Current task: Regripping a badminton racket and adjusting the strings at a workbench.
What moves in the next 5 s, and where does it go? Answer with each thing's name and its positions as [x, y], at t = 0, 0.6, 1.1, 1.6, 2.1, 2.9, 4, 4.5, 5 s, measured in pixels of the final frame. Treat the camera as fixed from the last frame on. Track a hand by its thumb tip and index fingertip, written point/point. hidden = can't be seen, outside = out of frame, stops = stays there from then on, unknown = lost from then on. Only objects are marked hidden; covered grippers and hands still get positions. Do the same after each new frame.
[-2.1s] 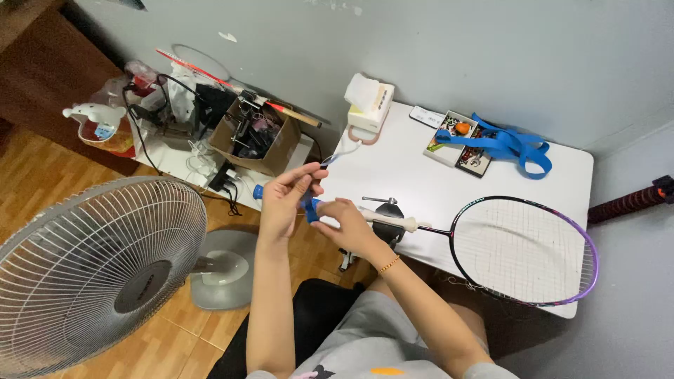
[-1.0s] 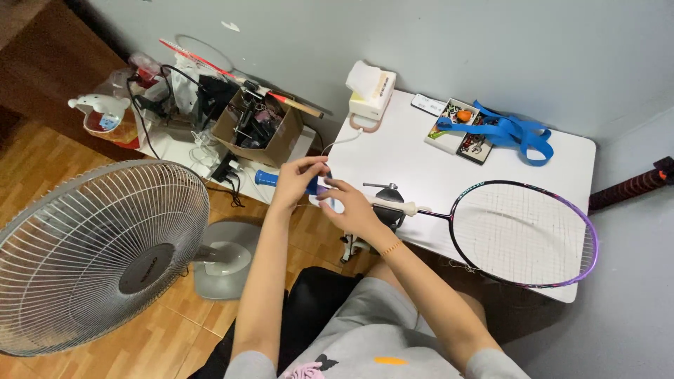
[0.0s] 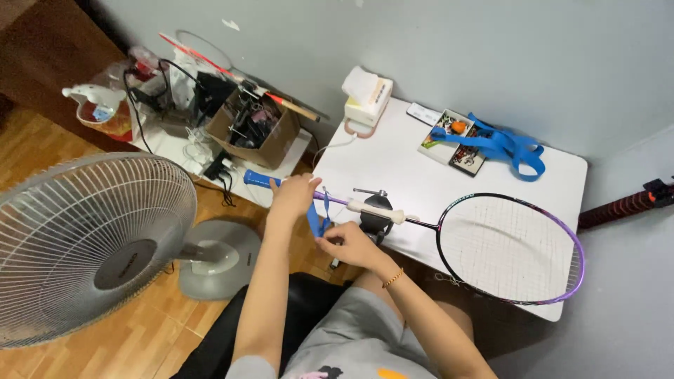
blue grip tape strip: [315, 221] [318, 220] [320, 220] [324, 218] [324, 204] [307, 220] [319, 217] [320, 219] [327, 198]
left hand: [317, 179]/[310, 181] [319, 178]/[315, 176] [324, 183]/[314, 183] [322, 187]/[313, 191] [308, 166]/[312, 160] [268, 235]/[273, 223] [320, 181]/[311, 185] [319, 183]/[305, 186] [314, 177]/[312, 172]
right hand: [319, 242]/[328, 249] [323, 240]/[324, 250] [326, 241]/[327, 252] [331, 231]/[334, 228] [336, 225]/[336, 216] [307, 253]/[303, 249] [317, 252]/[316, 252] [318, 252]/[317, 254] [324, 247]/[324, 233]

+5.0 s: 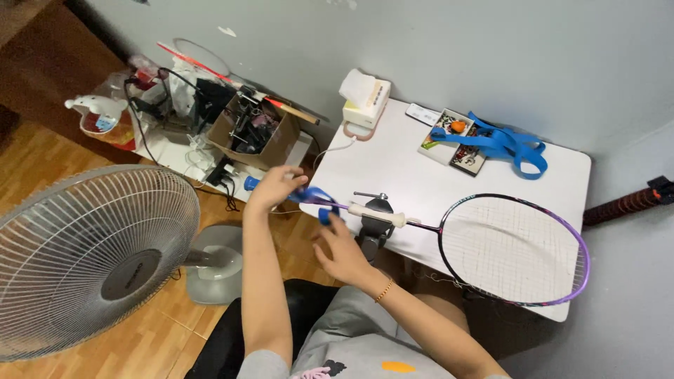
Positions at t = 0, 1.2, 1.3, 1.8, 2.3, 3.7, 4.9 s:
blue grip tape strip: [319, 200] [306, 244] [309, 248] [300, 217] [299, 221] [288, 206] [319, 237]
left hand: [306, 179]/[304, 174] [309, 228]/[318, 227] [312, 228]/[319, 229] [305, 214]/[306, 214] [311, 233]/[313, 208] [282, 223]/[264, 199] [309, 233]/[315, 232]
right hand: [317, 249]/[317, 236] [317, 355]/[298, 332] [324, 298]/[298, 273] [296, 172]/[296, 180] [299, 204]/[285, 216] [300, 177]/[283, 191] [281, 177]/[275, 196]

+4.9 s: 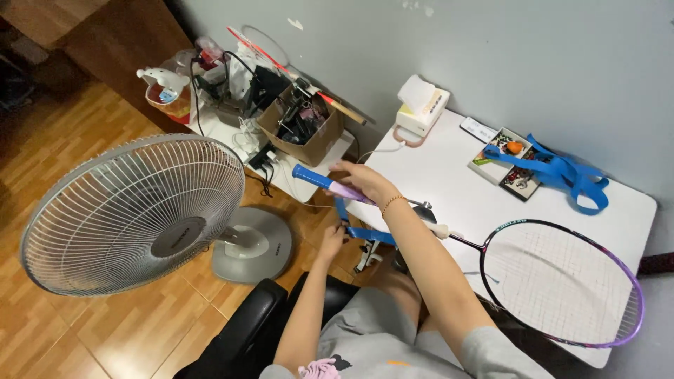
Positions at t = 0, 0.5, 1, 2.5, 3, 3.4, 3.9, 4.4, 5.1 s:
blue grip tape strip: [353, 231] [327, 188] [348, 206] [311, 179] [345, 163] [352, 171] [435, 174] [457, 193] [401, 220]
left hand: [344, 225]/[350, 225] [325, 200]/[314, 182] [333, 229]/[331, 218] [286, 137]/[324, 170] [330, 143]/[355, 163] [333, 135]/[349, 141] [327, 137]/[339, 142] [430, 217]/[435, 181] [389, 230]/[393, 216]
right hand: [336, 164]/[326, 182] [339, 158]/[318, 177] [371, 153]/[348, 173] [389, 171]/[365, 187] [333, 167]/[318, 177] [368, 204]/[347, 217] [560, 210]/[533, 201] [514, 185]/[476, 186] [439, 195]/[415, 202]

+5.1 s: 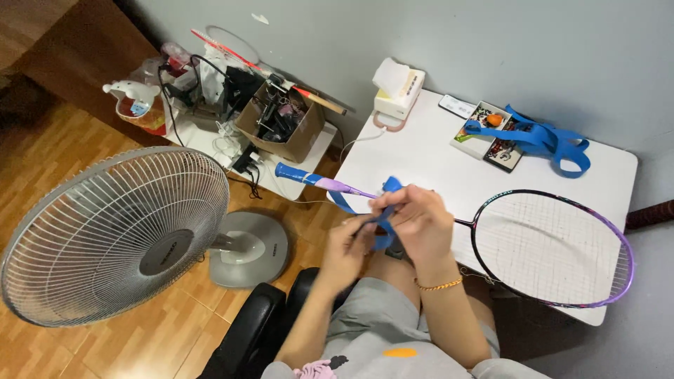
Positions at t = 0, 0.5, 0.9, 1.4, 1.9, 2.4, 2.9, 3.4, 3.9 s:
blue grip tape strip: [384, 219] [329, 219] [315, 172] [306, 169] [329, 161] [348, 195] [434, 236] [383, 221] [324, 227]
left hand: [374, 229]/[378, 215] [297, 233]/[293, 220] [281, 164]/[325, 163] [282, 139]/[320, 152] [336, 144]/[355, 148] [302, 144]/[325, 140] [304, 152]/[310, 147] [352, 230]/[360, 228] [313, 203]/[317, 202]
right hand: [418, 191]/[395, 201] [494, 173]/[473, 181] [466, 170]/[440, 180] [448, 173]/[424, 183] [338, 171]/[326, 174] [380, 239]/[366, 252] [629, 288]/[585, 293] [490, 218]/[459, 222] [541, 222]/[503, 229]

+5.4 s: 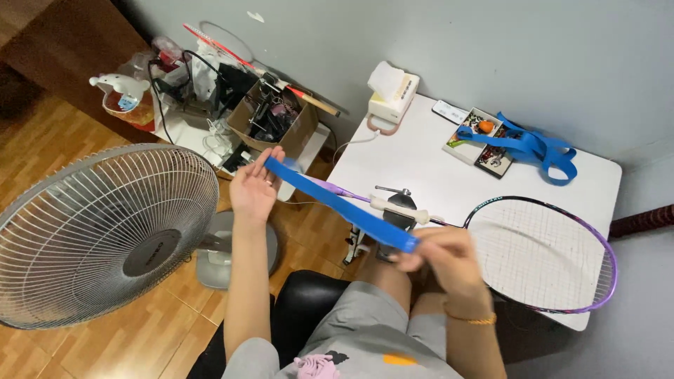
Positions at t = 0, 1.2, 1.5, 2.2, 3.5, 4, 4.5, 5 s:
blue grip tape strip: [342, 206] [379, 247] [316, 230] [290, 176] [315, 232] [416, 252] [387, 246] [373, 252]
left hand: [251, 165]/[271, 150] [346, 239]/[349, 236] [274, 234]/[270, 237] [245, 152]/[293, 156] [227, 215]/[258, 191] [296, 213]/[309, 198] [359, 247]/[360, 247] [262, 246]/[258, 248]
right hand: [425, 247]/[413, 263] [522, 260]/[488, 262] [561, 259]/[525, 269] [518, 249]/[488, 261] [370, 276]/[367, 287] [535, 290]/[503, 301] [500, 260]/[472, 259] [595, 280]/[555, 278]

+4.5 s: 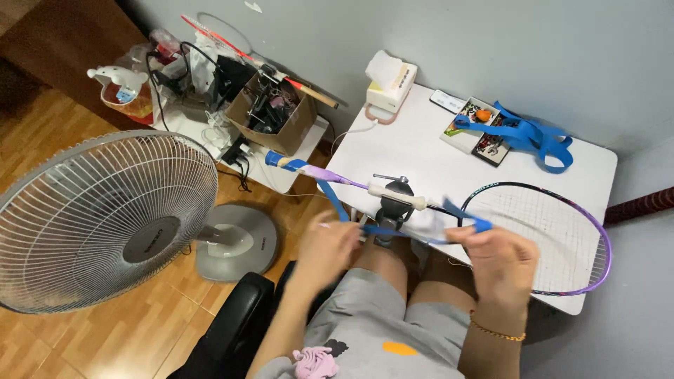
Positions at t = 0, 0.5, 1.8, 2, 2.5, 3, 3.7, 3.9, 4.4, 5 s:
blue grip tape strip: [384, 232] [371, 240] [337, 233] [332, 212] [295, 160] [346, 173] [366, 220] [365, 216] [391, 227] [303, 231]
left hand: [357, 234]/[358, 234] [262, 238]/[258, 240] [295, 219]/[290, 218] [275, 179]/[293, 181] [259, 117]/[293, 129] [339, 208]/[343, 200] [361, 231]/[371, 235] [308, 233]/[316, 237] [375, 240]/[378, 229] [278, 187]/[278, 186]
right hand: [494, 241]/[467, 241] [587, 259]/[548, 258] [473, 232]/[453, 242] [468, 235]/[446, 246] [476, 229]/[451, 239] [379, 160]/[361, 159] [391, 208]/[369, 213] [455, 193]/[431, 193] [416, 208]/[390, 210] [450, 212]/[426, 214]

